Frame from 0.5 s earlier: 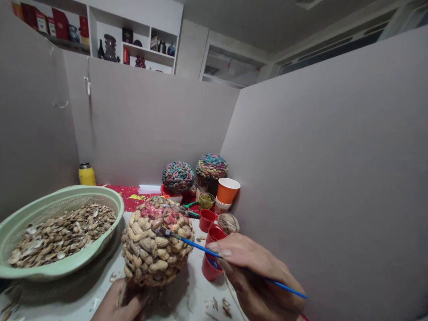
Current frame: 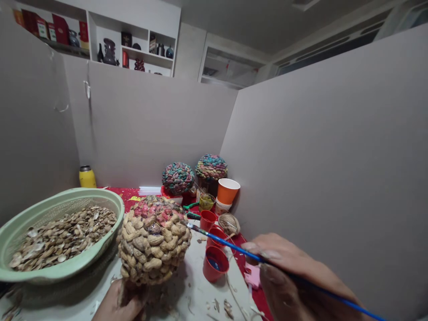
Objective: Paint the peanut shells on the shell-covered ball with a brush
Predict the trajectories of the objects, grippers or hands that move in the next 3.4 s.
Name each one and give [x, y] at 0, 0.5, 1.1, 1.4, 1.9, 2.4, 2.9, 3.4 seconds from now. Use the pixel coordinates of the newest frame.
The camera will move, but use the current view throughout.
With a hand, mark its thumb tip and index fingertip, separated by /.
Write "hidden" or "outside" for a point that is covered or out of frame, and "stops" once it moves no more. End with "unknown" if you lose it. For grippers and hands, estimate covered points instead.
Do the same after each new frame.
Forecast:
blue paintbrush: [267, 263] [310, 258] [234, 255] [232, 254] [234, 256] [235, 257] [253, 256] [256, 248]
right hand: [259, 264]/[259, 257] [291, 252]/[287, 257] [230, 248]/[229, 258] [227, 252]/[225, 259] [228, 252]/[229, 268] [229, 256]/[227, 263] [258, 249]/[255, 256] [261, 243]/[260, 251]

